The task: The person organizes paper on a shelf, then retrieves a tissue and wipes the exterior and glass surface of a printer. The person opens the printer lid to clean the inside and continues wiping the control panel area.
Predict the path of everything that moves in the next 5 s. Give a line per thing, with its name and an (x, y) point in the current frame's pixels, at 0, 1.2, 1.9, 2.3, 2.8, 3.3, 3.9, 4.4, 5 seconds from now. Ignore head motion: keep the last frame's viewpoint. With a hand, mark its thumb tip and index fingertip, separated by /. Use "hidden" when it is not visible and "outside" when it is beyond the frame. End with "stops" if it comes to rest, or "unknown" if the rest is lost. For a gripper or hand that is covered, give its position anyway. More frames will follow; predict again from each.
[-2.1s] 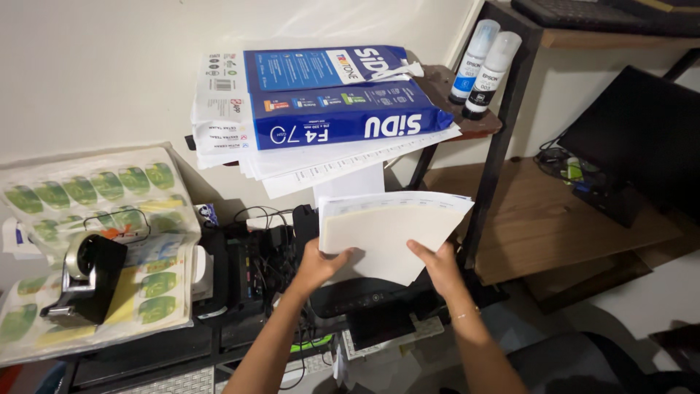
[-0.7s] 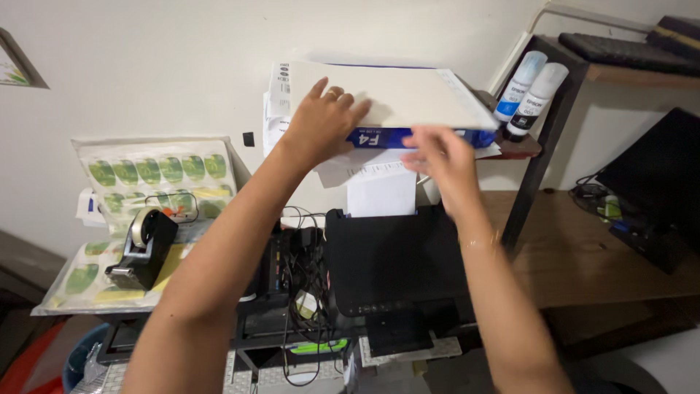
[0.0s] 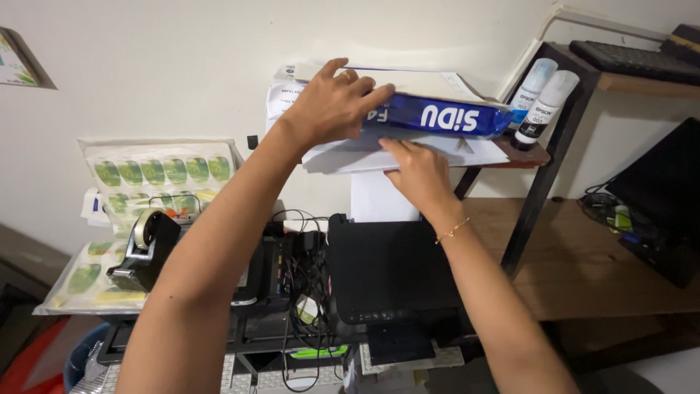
blue SiDU paper ream: (394, 107) (390, 100) (397, 94) (390, 121) (391, 143) stops
loose pile of printed white sheets: (388, 155) (385, 178) (374, 147) (362, 156) (385, 167) stops
blank white printer paper: (380, 199) (380, 199) (380, 199) (380, 199) (380, 199) (380, 199) (399, 198) (412, 188) (480, 294)
left hand: (365, 109)/(388, 86) (355, 111)/(379, 82) (368, 96)/(374, 65) (368, 119)/(363, 120) (378, 264)/(385, 251) (352, 321)/(330, 292) (362, 209)/(349, 198) (370, 218)/(372, 208) (376, 260)/(361, 237)
right hand: (390, 172)/(384, 143) (403, 176)/(393, 161) (403, 152)/(394, 140) (409, 158)/(400, 144) (446, 219)/(439, 217) (374, 311)/(373, 309) (411, 235)/(410, 238) (427, 227)/(443, 210) (472, 274)/(472, 254)

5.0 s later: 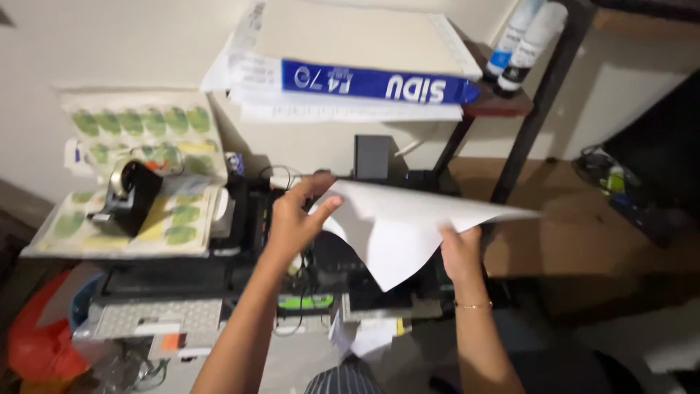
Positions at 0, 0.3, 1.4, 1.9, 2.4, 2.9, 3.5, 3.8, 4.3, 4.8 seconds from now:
blank white printer paper: (405, 224) (414, 237) (342, 5) (338, 15) hidden hidden (327, 33) (327, 33) hidden hidden
left hand: (337, 202)/(322, 178) (314, 245)/(287, 216) (241, 24)/(238, 6) (322, 67)/(293, 25) (351, 86)/(337, 49) (363, 102)/(340, 47) (277, 143)/(220, 86) (163, 192)/(87, 151) outside outside
right hand: (438, 218)/(441, 198) (442, 236)/(440, 218) (445, 50)/(443, 45) (423, 66)/(468, 38) (409, 165)/(425, 148) (386, 179)/(396, 162) (258, 154)/(266, 118) (169, 186)/(176, 140) outside outside

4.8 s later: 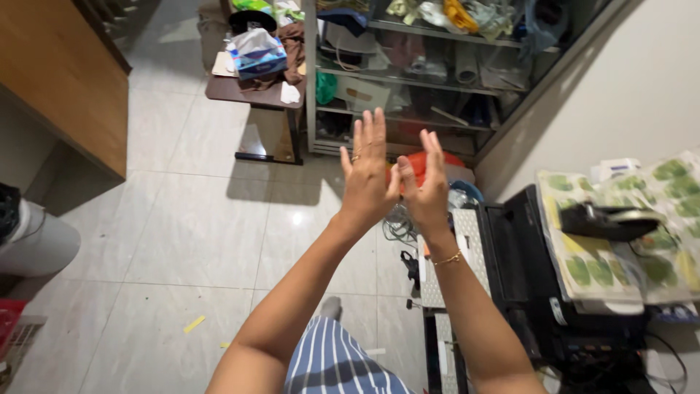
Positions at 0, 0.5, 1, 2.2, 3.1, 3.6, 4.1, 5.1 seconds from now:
white tissue: (257, 44) (257, 44) (257, 44) outside (315, 130) (308, 325) outside outside
left hand: (397, 166)/(375, 112) (307, 102)/(278, 61) (256, 71)/(235, 42) outside (297, 108)/(337, 63) (334, 289)/(335, 293) outside outside
right hand: (401, 159)/(426, 131) (307, 94)/(317, 74) (258, 53)/(266, 40) (275, 30)/(279, 34) (329, 125)/(331, 123) (335, 391)/(346, 377) outside outside

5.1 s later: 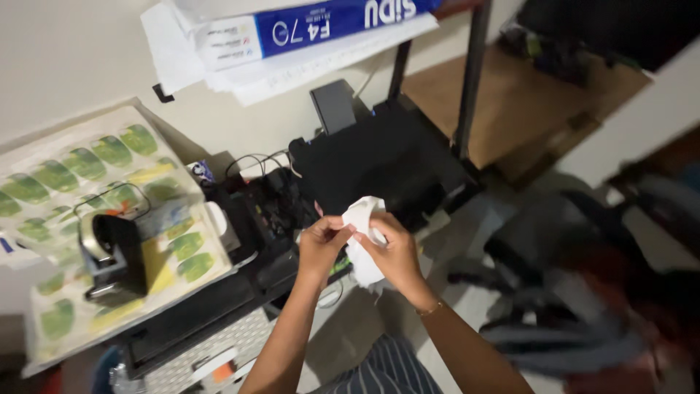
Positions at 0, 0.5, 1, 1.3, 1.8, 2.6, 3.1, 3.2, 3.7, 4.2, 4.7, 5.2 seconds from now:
white tissue: (365, 228) (398, 152) (394, 115) (387, 119) (319, 170) (293, 156) (324, 206) (329, 207) (364, 191) (435, 164) (417, 161) (337, 196)
left hand: (350, 227)/(349, 222) (405, 184)/(391, 167) (402, 194)/(385, 170) (377, 189)/(357, 170) (355, 222)/(320, 197) (325, 237)/(295, 211) (309, 228)/(301, 213) (312, 227)/(305, 209) (360, 206)/(362, 191) (435, 189)/(437, 162) (414, 186)/(417, 161) (342, 216)/(333, 199)
right hand: (359, 234)/(364, 221) (402, 161)/(394, 154) (390, 127)/(385, 123) (389, 137)/(381, 127) (329, 182)/(321, 179) (301, 173)/(285, 167) (335, 222)/(318, 216) (340, 229)/(324, 222) (368, 222)/(358, 208) (434, 189)/(432, 170) (413, 181)/(406, 172) (344, 226)/(332, 217)

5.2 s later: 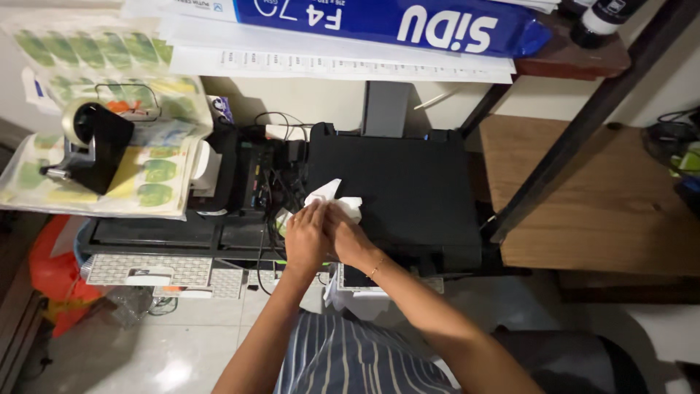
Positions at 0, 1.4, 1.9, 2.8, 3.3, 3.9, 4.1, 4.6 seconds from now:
white tissue: (334, 200) (340, 176) (374, 154) (479, 166) (470, 142) (485, 187) (493, 212) (417, 216)
left hand: (324, 223)/(324, 203) (335, 211)/(334, 183) (353, 206)/(360, 178) (454, 203)/(481, 175) (445, 190)/(466, 156) (452, 243)/(484, 214) (452, 268)/(485, 243) (406, 265)/(421, 236)
right hand: (324, 234)/(318, 219) (328, 205)/(327, 186) (363, 179)/(366, 151) (448, 182)/(460, 166) (442, 157)/(456, 142) (457, 204)/(471, 186) (465, 228)/(476, 207) (393, 241)/(401, 219)

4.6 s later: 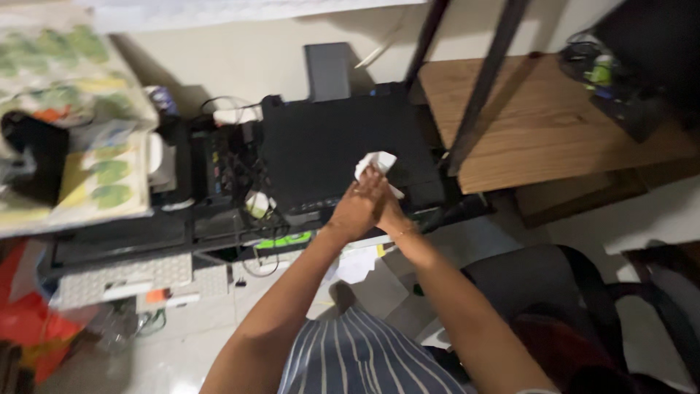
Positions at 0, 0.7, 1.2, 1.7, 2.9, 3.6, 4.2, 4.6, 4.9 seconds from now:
white tissue: (375, 167) (310, 177) (420, 165) (371, 173) (388, 197) (384, 202) (389, 204) (392, 156) (382, 77)
black printer lid: (341, 146) (341, 146) (341, 146) (341, 146) (341, 146) (341, 146) (348, 153) (349, 130) (347, 80)
left hand: (373, 207)/(381, 178) (312, 211)/(307, 181) (392, 202)/(406, 171) (355, 201)/(361, 174) (342, 222)/(347, 192) (339, 216)/(344, 197) (374, 201)/(378, 189) (370, 165)/(378, 146) (336, 110)/(346, 72)
right hand: (358, 194)/(362, 173) (317, 200)/(306, 181) (423, 192)/(413, 166) (372, 203)/(364, 181) (393, 206)/(385, 190) (390, 205)/(386, 194) (393, 207)/(395, 199) (394, 161)/(396, 153) (392, 78)/(395, 64)

